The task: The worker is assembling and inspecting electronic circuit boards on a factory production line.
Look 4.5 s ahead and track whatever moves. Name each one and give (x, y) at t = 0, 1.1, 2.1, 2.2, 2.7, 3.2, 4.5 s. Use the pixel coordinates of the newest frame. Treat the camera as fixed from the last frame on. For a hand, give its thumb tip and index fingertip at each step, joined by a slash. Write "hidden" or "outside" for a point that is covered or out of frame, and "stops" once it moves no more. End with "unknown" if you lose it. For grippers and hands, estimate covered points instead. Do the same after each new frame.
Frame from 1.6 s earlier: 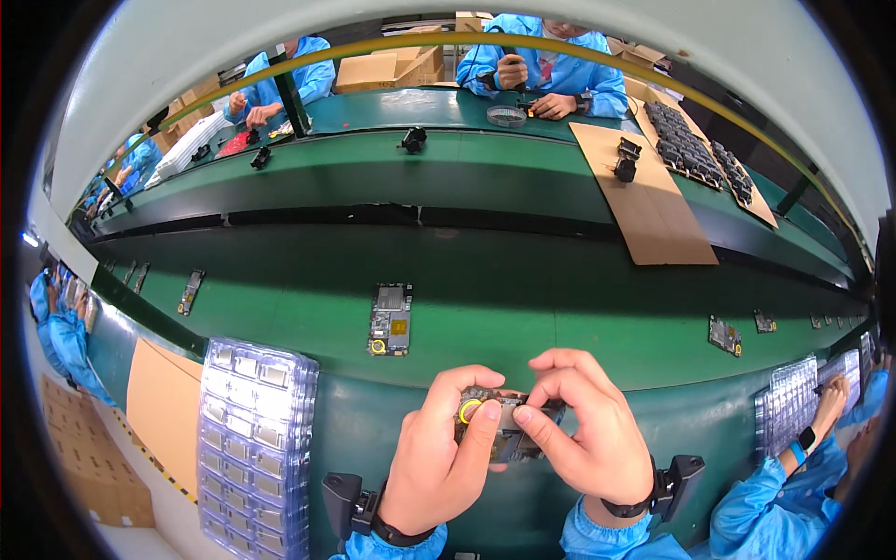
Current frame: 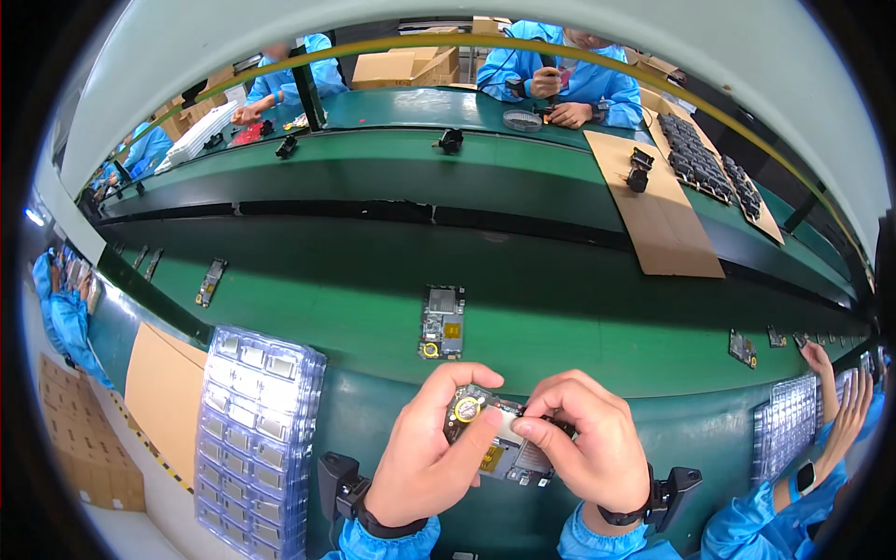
circuit board with metal shields and yellow ring: (507, 438) (451, 404) (436, 391) (437, 390) (414, 380) (410, 349) (433, 308)
left hand: (493, 414)/(491, 382) (452, 417)/(452, 380) (433, 399)/(440, 379) (435, 397)/(439, 378) (426, 384)/(432, 367) (413, 394)/(352, 284) (444, 437)/(239, 354)
right hand: (523, 426)/(535, 412) (480, 418)/(485, 381) (473, 403)/(479, 379) (472, 405)/(477, 377) (460, 394)/(468, 373) (484, 366)/(500, 346) (470, 333)/(463, 313)

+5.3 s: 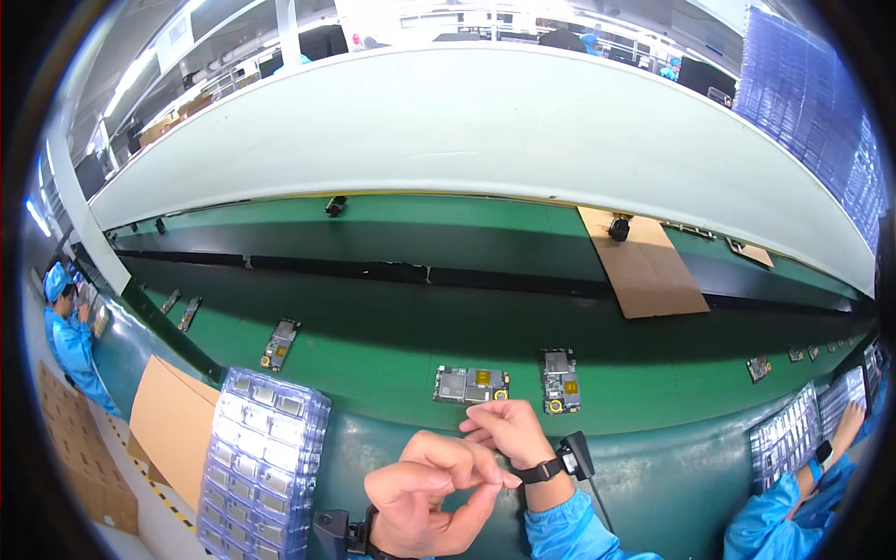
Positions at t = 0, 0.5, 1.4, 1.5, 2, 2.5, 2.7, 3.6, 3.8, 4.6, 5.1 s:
left hand: (504, 488)/(455, 479) (488, 480)/(483, 480) (498, 483)/(497, 479) (499, 484)/(498, 477) (493, 482)/(491, 476) (500, 485)/(482, 493) (505, 480)/(489, 490) (510, 517)/(485, 474) (509, 524)/(490, 475) (512, 527)/(498, 481) (513, 523)/(498, 472)
right hand: (471, 413)/(466, 416) (522, 482)/(543, 454) (513, 491)/(537, 458) (512, 490)/(536, 458) (512, 492)/(539, 464) (527, 490)/(553, 466) (527, 490)/(556, 472) (527, 512)/(559, 496) (525, 520)/(553, 506) (526, 529)/(552, 524) (523, 524)/(543, 524)

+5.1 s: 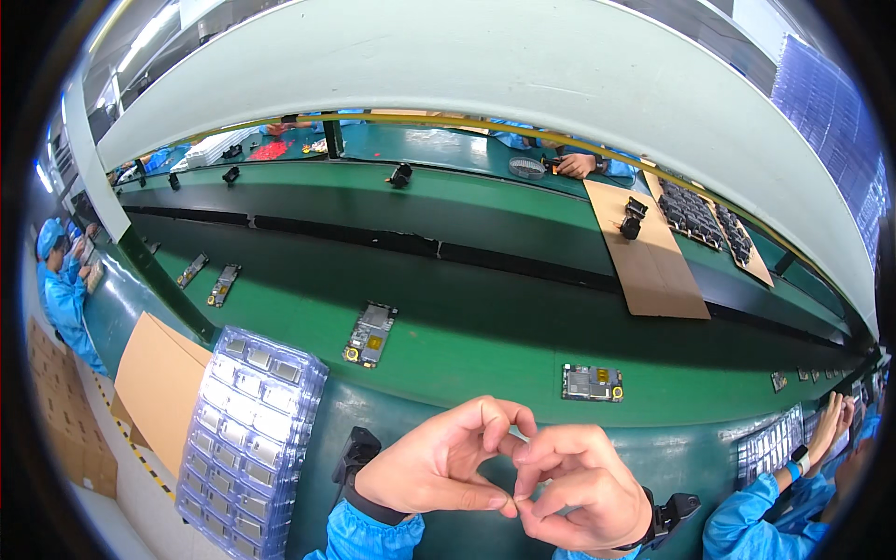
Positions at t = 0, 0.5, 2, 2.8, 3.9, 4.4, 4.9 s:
left hand: (504, 504)/(493, 449) (497, 502)/(479, 457) (506, 517)/(496, 493) (497, 531)/(496, 501) (497, 517)/(526, 479) (528, 486)/(535, 474) (520, 445)/(521, 439)
right hand: (516, 505)/(539, 504) (528, 495)/(549, 481) (512, 516)/(543, 499) (497, 533)/(512, 516) (517, 509)/(549, 497) (540, 490)/(599, 468) (533, 456)/(579, 461)

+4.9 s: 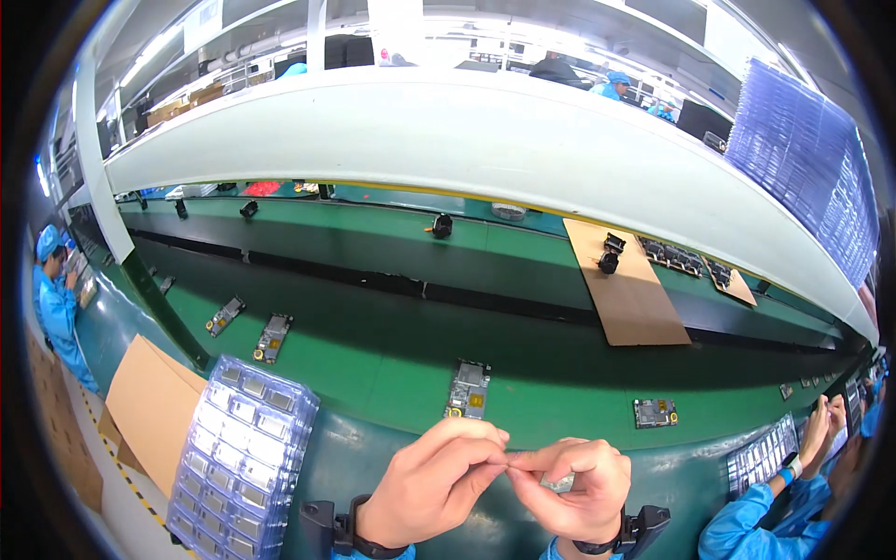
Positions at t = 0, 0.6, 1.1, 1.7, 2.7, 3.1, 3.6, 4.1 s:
left hand: (499, 460)/(498, 454) (495, 456)/(499, 446) (503, 470)/(488, 462) (454, 457)/(429, 407) (469, 466)/(479, 441) (506, 518)/(509, 496) (494, 539)/(495, 513) outside/(532, 557)
right hand: (511, 471)/(552, 471) (510, 462)/(536, 466) (516, 474)/(556, 464) (560, 434)/(583, 409) (508, 478)/(511, 464) (527, 523)/(531, 512) (536, 518)/(539, 504) outside

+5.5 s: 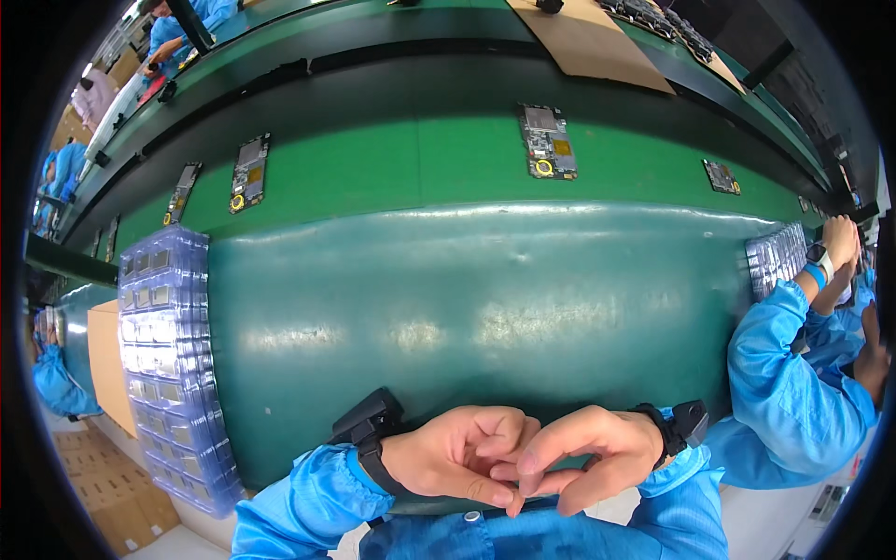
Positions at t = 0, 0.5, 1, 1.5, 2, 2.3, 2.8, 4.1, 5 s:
left hand: (513, 502)/(483, 457) (518, 500)/(491, 448) (519, 496)/(489, 446) (516, 491)/(481, 452) (509, 461)/(470, 476) (507, 462)/(470, 476) (508, 465)/(475, 478) (508, 450)/(478, 454) (515, 440)/(480, 441)
right hand: (562, 506)/(519, 457) (570, 520)/(523, 483) (572, 510)/(530, 479) (567, 501)/(524, 473) (542, 446)/(555, 447) (541, 451)/(539, 446) (545, 463)/(541, 458) (551, 460)/(543, 454) (555, 469)/(523, 426)

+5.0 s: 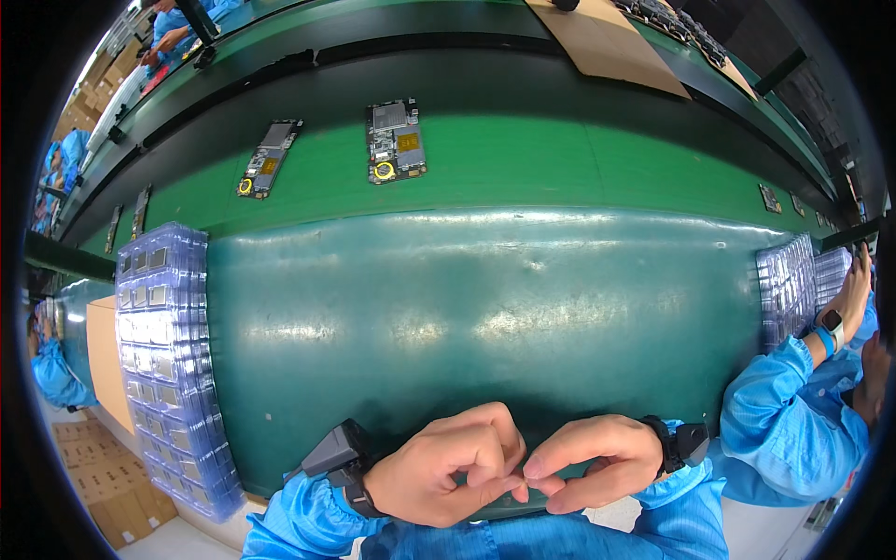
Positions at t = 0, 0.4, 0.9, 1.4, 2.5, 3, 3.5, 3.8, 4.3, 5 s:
left hand: (515, 479)/(478, 481) (509, 469)/(473, 459) (502, 465)/(467, 453) (506, 460)/(472, 450) (496, 451)/(454, 426) (506, 455)/(463, 417) (501, 455)/(458, 412) (496, 446)/(453, 408) (497, 462)/(454, 419) (496, 451)/(458, 425)
right hand: (552, 509)/(524, 473) (541, 509)/(515, 469) (531, 511)/(509, 466) (540, 502)/(519, 449) (520, 456)/(522, 430) (514, 456)/(520, 426) (509, 453)/(513, 427) (510, 452)/(510, 424) (520, 451)/(511, 424) (517, 443)/(504, 427)

